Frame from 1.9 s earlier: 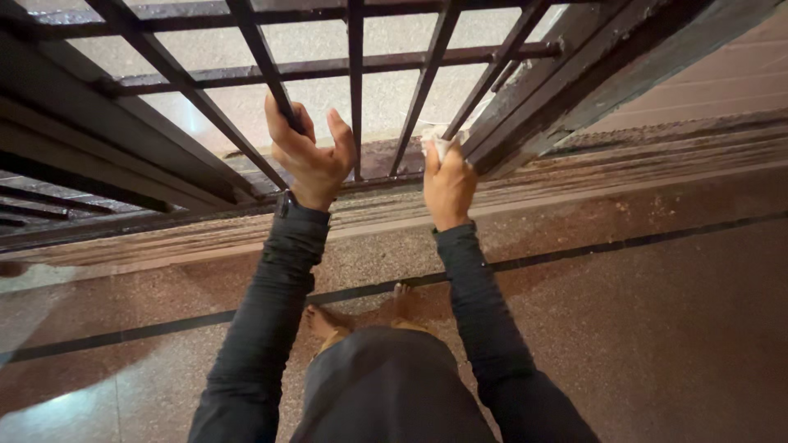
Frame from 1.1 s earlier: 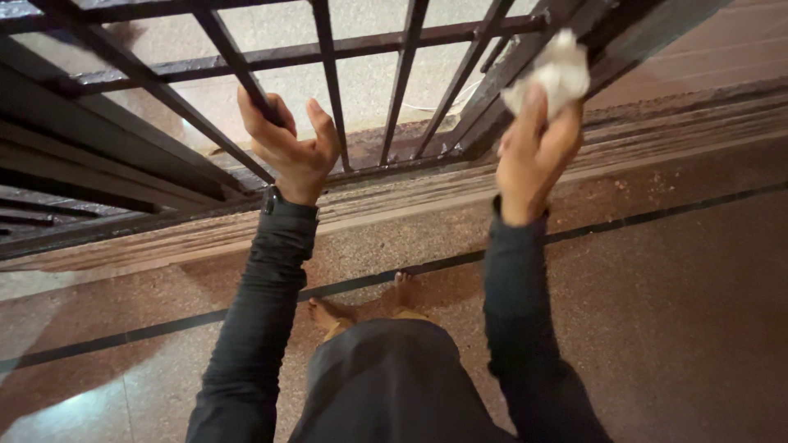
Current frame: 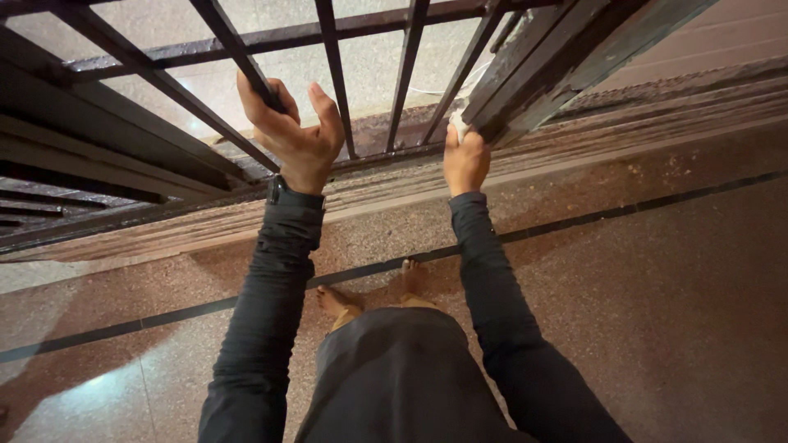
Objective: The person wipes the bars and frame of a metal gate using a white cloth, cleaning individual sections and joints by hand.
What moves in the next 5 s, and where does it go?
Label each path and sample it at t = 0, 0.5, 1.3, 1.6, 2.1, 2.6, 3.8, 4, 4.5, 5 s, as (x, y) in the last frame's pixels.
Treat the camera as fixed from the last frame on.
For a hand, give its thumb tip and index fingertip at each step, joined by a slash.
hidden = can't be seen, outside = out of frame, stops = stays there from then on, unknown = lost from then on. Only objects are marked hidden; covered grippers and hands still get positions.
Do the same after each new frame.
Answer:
white cloth: (459, 121) (458, 152) (400, 164) (423, 145) (393, 145) (393, 153) (362, 161) (362, 175) (369, 180) (335, 210)
left hand: (305, 86)/(248, 69) (308, 87)/(249, 70) (312, 87)/(252, 70) (310, 86)/(251, 69) (307, 83)/(247, 64) (304, 80)/(242, 61) (314, 83)/(250, 64) (312, 83)/(249, 62) (340, 157)/(273, 126) (349, 213)/(331, 188)
right hand: (450, 122)/(458, 133) (452, 149)/(445, 158) (400, 171)/(398, 174) (415, 159)/(418, 151) (401, 160)/(400, 131) (392, 166)/(407, 137) (362, 175)/(376, 133) (359, 194)/(362, 167) (358, 205)/(360, 176) (346, 221)/(338, 178)

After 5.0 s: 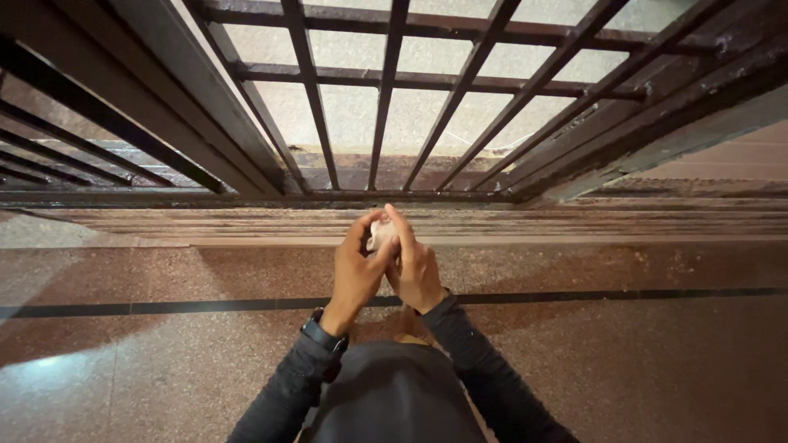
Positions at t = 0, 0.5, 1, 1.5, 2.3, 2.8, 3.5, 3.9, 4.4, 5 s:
white cloth: (382, 233) (348, 194) (369, 123) (372, 154) (386, 133) (390, 101) (383, 145) (381, 147) (384, 124) (375, 158)
left hand: (394, 239)/(382, 212) (354, 211)/(338, 194) (370, 131)/(369, 111) (368, 161)/(378, 135) (391, 141)/(388, 118) (404, 103)/(395, 93) (392, 141)/(386, 137) (405, 164)/(387, 132) (399, 126)/(390, 114) (383, 166)/(375, 143)
right hand: (388, 245)/(394, 205) (461, 161)/(497, 141) (473, 115)/(469, 144) (475, 117)/(467, 144) (476, 119)/(468, 145) (476, 117)/(468, 145) (473, 120)/(468, 146) (475, 118)/(467, 143) (472, 121)/(463, 145) (469, 121)/(460, 145)

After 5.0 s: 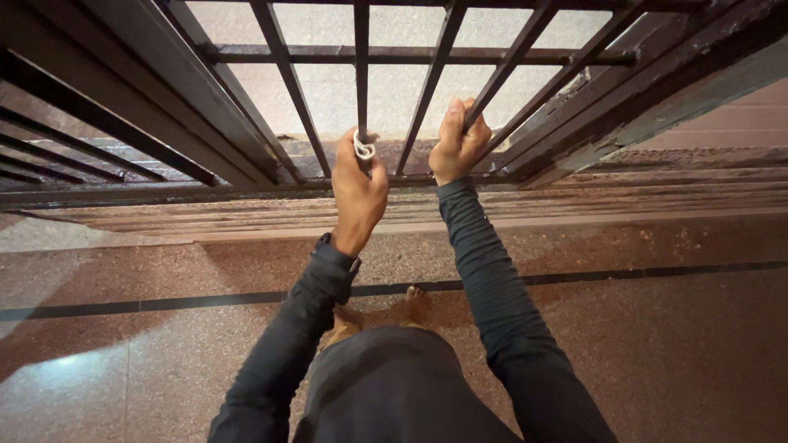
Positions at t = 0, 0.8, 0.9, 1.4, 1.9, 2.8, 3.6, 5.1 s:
white cloth: (364, 145) (367, 118) (366, 131) (305, 168) (295, 96) (325, 148) (262, 120) (313, 90)
left hand: (373, 153)/(364, 130) (377, 114)/(374, 102) (375, 126)/(373, 117) (316, 170)/(304, 146) (329, 81)/(310, 91) (334, 159)/(332, 137) (277, 122)/(240, 128) (320, 82)/(309, 71)

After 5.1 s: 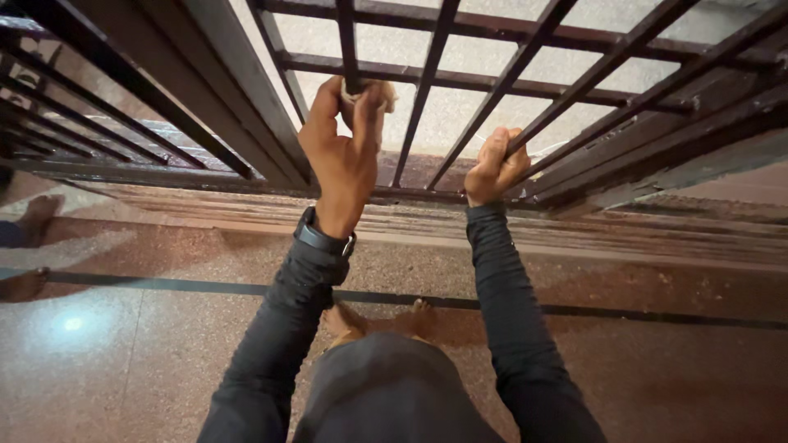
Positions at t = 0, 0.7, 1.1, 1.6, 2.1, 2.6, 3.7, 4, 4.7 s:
white cloth: (367, 97) (370, 108) (367, 141) (369, 177) (361, 113) (364, 162) (309, 95) (310, 108) (312, 122)
left hand: (375, 90)/(366, 78) (371, 93)/(360, 73) (373, 138)/(357, 125) (369, 173)/(360, 160) (365, 109)/(345, 79) (370, 159)/(360, 147) (307, 96)/(283, 63) (316, 111)/(302, 86) (315, 125)/(298, 104)

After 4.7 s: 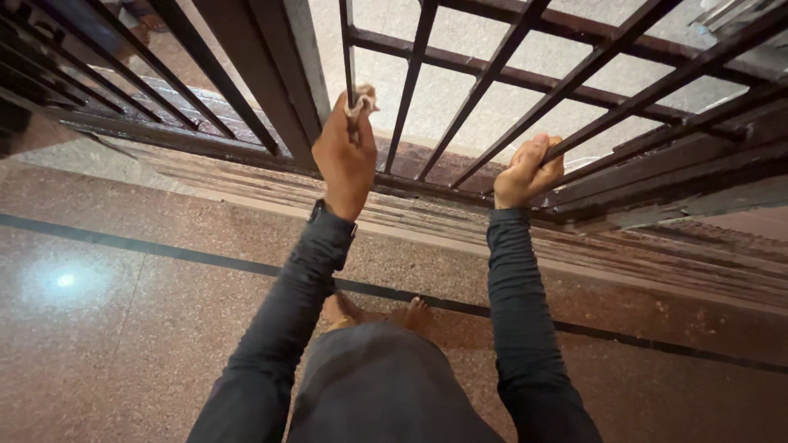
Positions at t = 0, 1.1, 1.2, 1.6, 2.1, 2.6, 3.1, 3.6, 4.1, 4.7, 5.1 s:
white cloth: (361, 105) (357, 173) (363, 170) (368, 152) (366, 157) (367, 161) (370, 163) (375, 117) (414, 89) (381, 132) (400, 117)
left hand: (363, 107)/(350, 84) (362, 178)/(348, 161) (364, 177)/(353, 159) (366, 168)/(367, 144) (367, 171)/(366, 148) (368, 167)/(368, 149) (370, 167)/(369, 152) (372, 119)/(389, 99) (381, 62)/(411, 85) (410, 136)/(397, 130) (420, 117)/(399, 87)
right hand: (545, 135)/(531, 156) (537, 134)/(526, 157) (537, 134)/(524, 155) (531, 135)/(520, 155) (527, 135)/(513, 155) (523, 138)/(513, 157) (526, 141)/(514, 155) (538, 137)/(524, 157) stops

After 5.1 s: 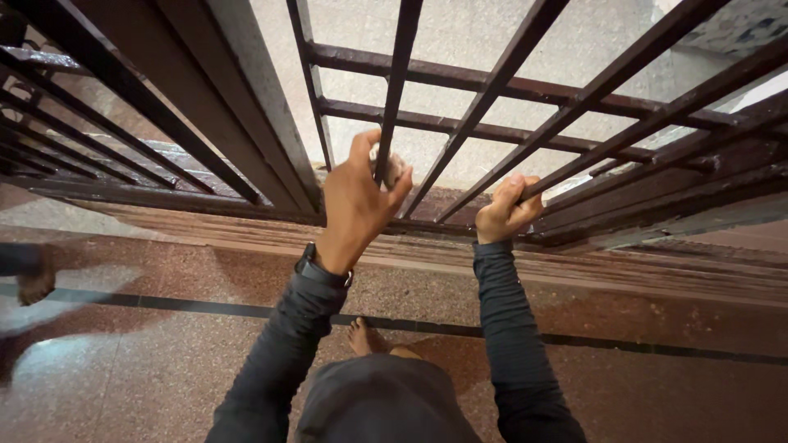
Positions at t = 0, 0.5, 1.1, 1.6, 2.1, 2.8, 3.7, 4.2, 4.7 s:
white cloth: (390, 169) (387, 145) (381, 156) (396, 147) (380, 172) (376, 180) (373, 186) (376, 183) (380, 152)
left hand: (410, 167)/(387, 141) (403, 159)/(390, 150) (394, 165)/(386, 147) (416, 130)/(391, 145) (400, 168)/(384, 162) (393, 181)/(382, 174) (389, 187)/(380, 183) (388, 186)/(381, 178) (402, 157)/(385, 135)

